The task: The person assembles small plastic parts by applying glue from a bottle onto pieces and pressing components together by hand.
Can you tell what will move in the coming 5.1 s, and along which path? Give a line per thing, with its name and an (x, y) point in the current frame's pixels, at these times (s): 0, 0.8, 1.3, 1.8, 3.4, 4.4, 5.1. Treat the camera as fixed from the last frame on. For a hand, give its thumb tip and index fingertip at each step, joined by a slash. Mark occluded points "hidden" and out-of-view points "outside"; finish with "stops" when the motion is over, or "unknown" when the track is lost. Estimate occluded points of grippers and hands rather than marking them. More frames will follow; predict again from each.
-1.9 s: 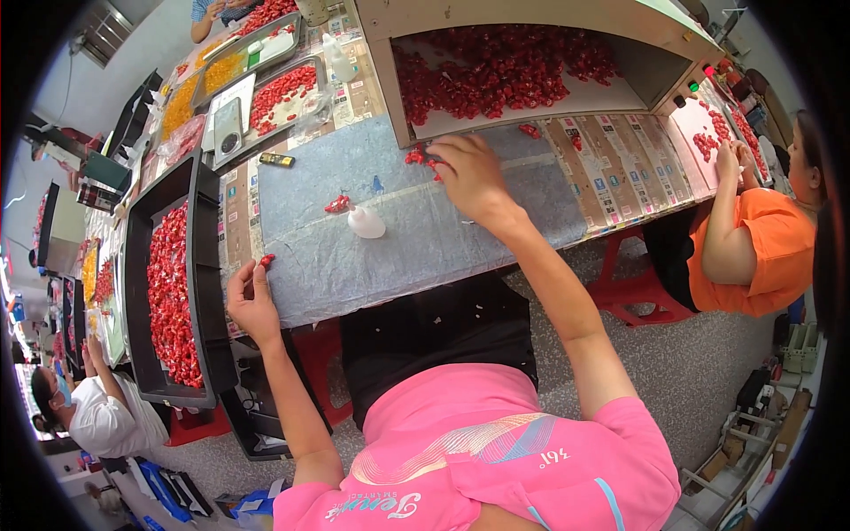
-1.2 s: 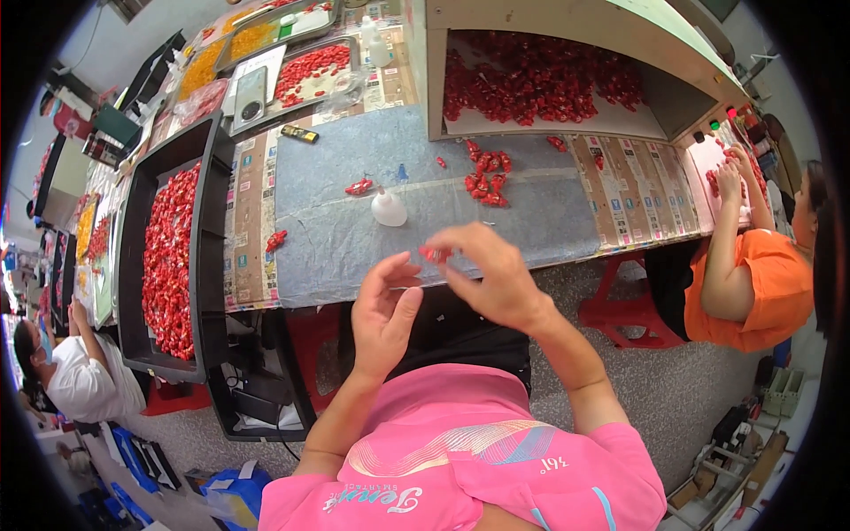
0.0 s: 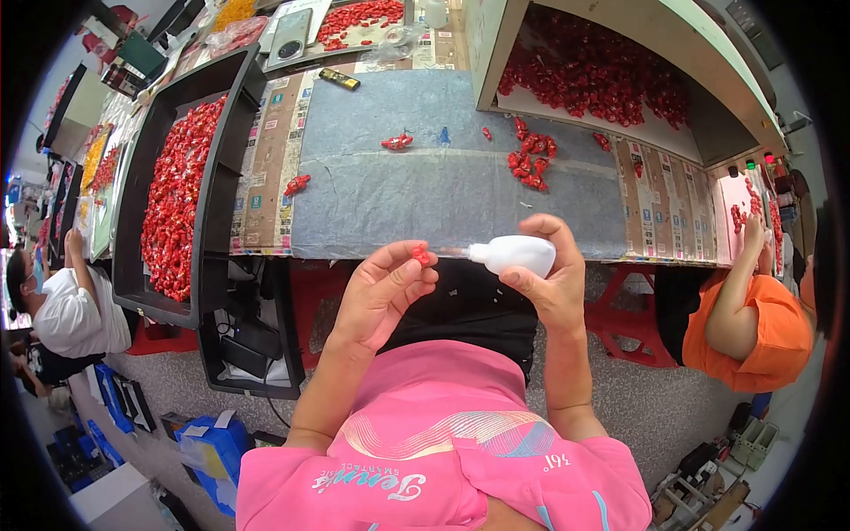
red plastic toy figure: (422, 255) (427, 259) (430, 262) (432, 262) (431, 265) stops

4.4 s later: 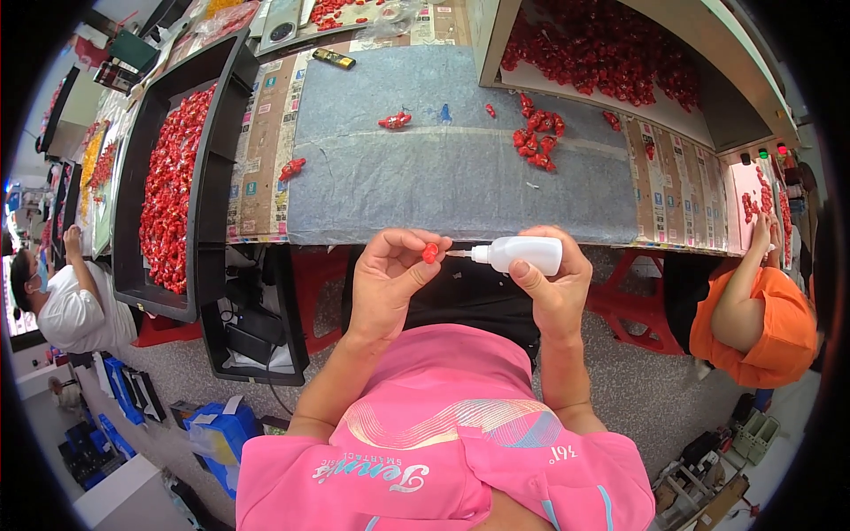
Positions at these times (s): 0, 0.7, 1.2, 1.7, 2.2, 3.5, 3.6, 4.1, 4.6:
white glue bottle: (522, 255) (525, 255) (526, 251) (456, 181) (437, 157) stops
red plastic toy figure: (432, 252) (438, 252) (438, 251) (407, 252) (412, 242) (442, 261) (446, 260) (451, 264) (449, 271)
tiny red plastic part: (491, 112) (491, 112) (491, 112) (491, 112) hidden (452, 256) (453, 256) hidden hidden
left hand: (438, 263)/(422, 247) (434, 261)/(433, 242) (435, 263)/(433, 244) (403, 265)/(396, 245) (404, 258)/(398, 237) (429, 271)/(427, 250) (432, 272)/(430, 250) (440, 274)/(439, 257) (441, 280)/(440, 265)
right hand: (511, 265)/(524, 240) (514, 264)/(526, 238) (515, 262)/(529, 237) (444, 197)/(460, 168) (492, 130)/(488, 106) (459, 264)/(459, 251) (461, 265)/(461, 253) (465, 267)/(466, 256) (468, 272)/(467, 266)

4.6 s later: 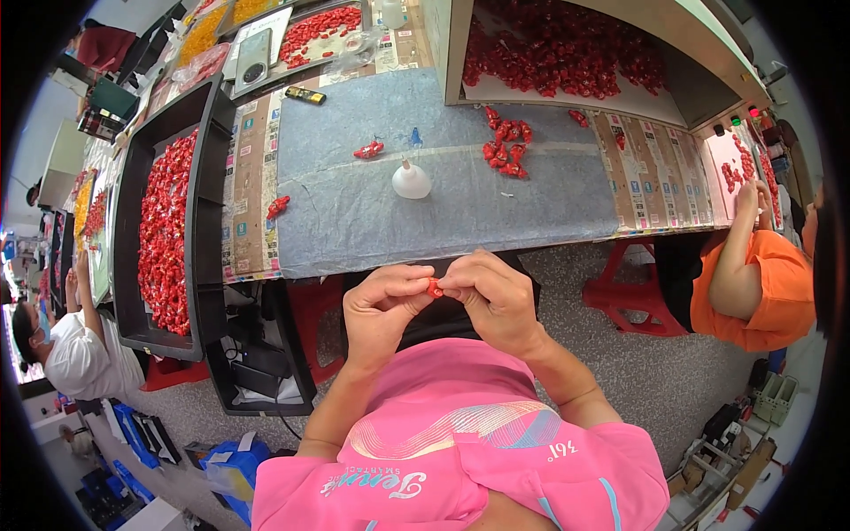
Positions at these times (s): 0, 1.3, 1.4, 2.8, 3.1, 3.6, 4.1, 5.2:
white glue bottle: (412, 181) (412, 181) (412, 181) (412, 181) (412, 181) (412, 181) (412, 181) (496, 246)
red plastic toy figure: (433, 288) (435, 285) (435, 285) (309, 207) (298, 196) stops
red plastic toy figure: (514, 170) (514, 170) (514, 170) (514, 170) (512, 173) (444, 284) (382, 270) (408, 267)
left hand: (429, 297)/(426, 283) (424, 296)/(417, 277) (424, 295)/(417, 276) (309, 213)/(301, 202) (300, 205)/(292, 197) (437, 289)/(441, 272) (388, 277)/(390, 262) (400, 276)/(409, 253)
right hand: (454, 287)/(451, 281) (453, 286)/(454, 279) (453, 285)/(453, 279) (522, 182)/(528, 161) (517, 184)/(523, 167) (450, 289)/(455, 266) (413, 189)/(420, 150) (490, 256)/(495, 233)

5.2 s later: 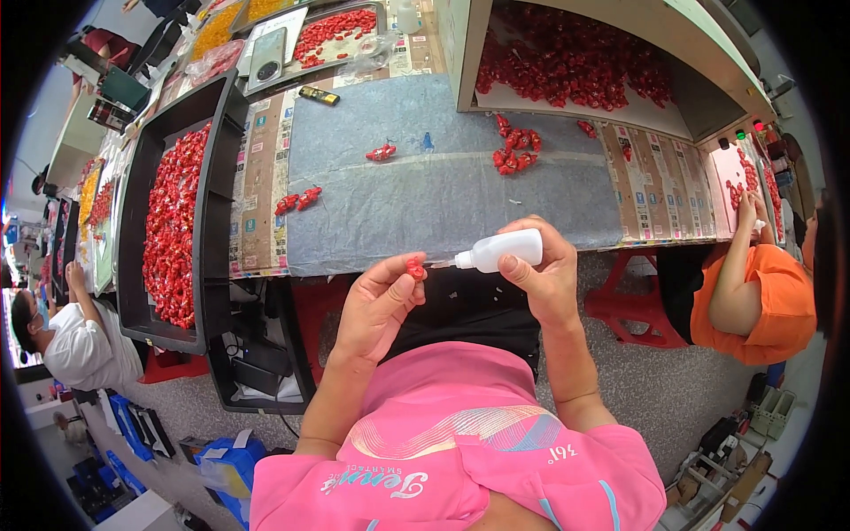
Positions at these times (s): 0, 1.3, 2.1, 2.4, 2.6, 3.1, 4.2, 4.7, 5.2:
white glue bottle: (503, 251) (500, 253) (502, 260) stops
left hand: (407, 277)/(417, 256) (409, 279)/(420, 260) (421, 289)/(418, 268) (424, 288)/(419, 268) stops
right hand: (498, 261)/(503, 238) (497, 261)/(501, 241) (497, 270)/(503, 248) stops

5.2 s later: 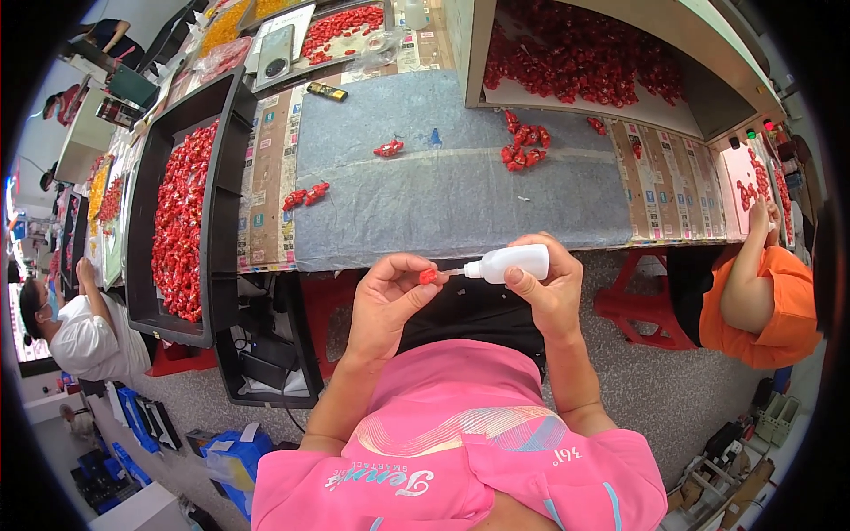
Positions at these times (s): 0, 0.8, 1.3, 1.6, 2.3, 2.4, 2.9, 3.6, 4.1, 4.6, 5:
white glue bottle: (511, 264) (427, 192) (418, 184) stops
red plastic toy figure: (429, 276) (407, 271) (432, 274) (450, 293) (446, 299) (445, 300) (464, 295) (467, 299) (474, 296) (423, 279) (439, 291)
tiny red plastic part: hidden hidden hidden hidden hidden hidden hidden hidden hidden (462, 262) (451, 287)
left hand: (435, 287)/(427, 268) (412, 284)/(410, 269) (431, 288)/(430, 269) (453, 307)/(453, 287) (448, 311)/(446, 290) (445, 312)/(442, 290) (462, 306)/(462, 287) (467, 312)/(469, 290) (476, 310)/(477, 289) (430, 295)/(424, 272) (442, 302)/(432, 280)
right hand: (505, 273)/(511, 251) (430, 200)/(436, 175) (553, 143)/(555, 121) (536, 133)/(533, 126) (532, 110)/(529, 100) (519, 95)/(515, 84) (505, 79)/(507, 65) (497, 67)/(497, 64) (523, 53)/(519, 43) (475, 267)/(470, 255) (462, 294)/(462, 278)

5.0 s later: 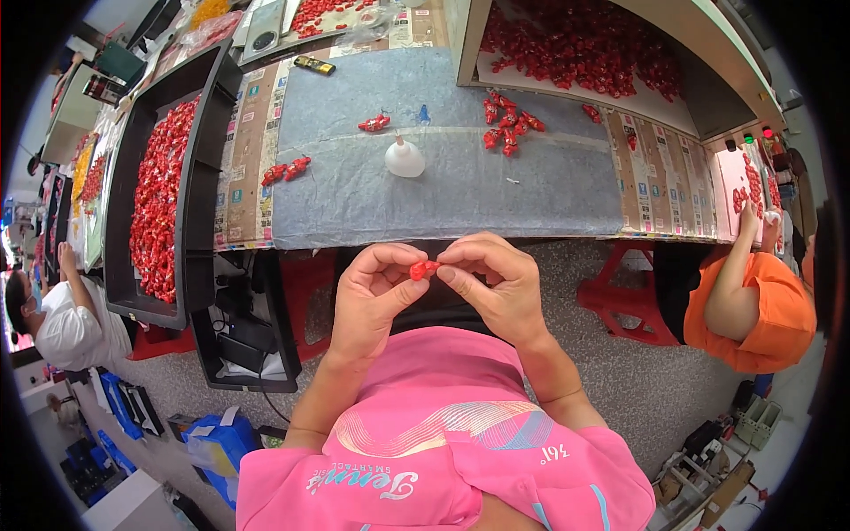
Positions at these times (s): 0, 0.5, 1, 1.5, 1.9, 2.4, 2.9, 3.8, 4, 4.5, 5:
red plastic toy figure: (420, 271) (421, 269) (429, 272) (430, 277) (427, 277) (426, 279) (416, 277) (316, 168) stops
red plastic toy figure: (510, 145) (510, 145) (510, 145) (510, 145) (510, 145) (510, 145) (510, 145) (510, 145) (510, 145) (459, 170) (374, 236)
left hand: (423, 283)/(413, 259) (427, 279)/(417, 261) (425, 278)/(420, 269) (425, 282)/(420, 278) (424, 283)/(417, 278) (418, 290)/(419, 272) (413, 287)/(403, 265) (315, 178)/(308, 169) (313, 181)/(307, 173) (417, 252)/(412, 233) (380, 241)/(384, 223)
right hand: (444, 275)/(444, 258) (444, 275)/(450, 261) (444, 278)/(452, 267) (445, 283)/(451, 273) (441, 284)/(449, 273) (442, 284)/(448, 266) (439, 282)/(442, 264) (478, 208)/(477, 196) (510, 173)/(510, 156) (472, 184)/(469, 163) (422, 197)/(432, 158)

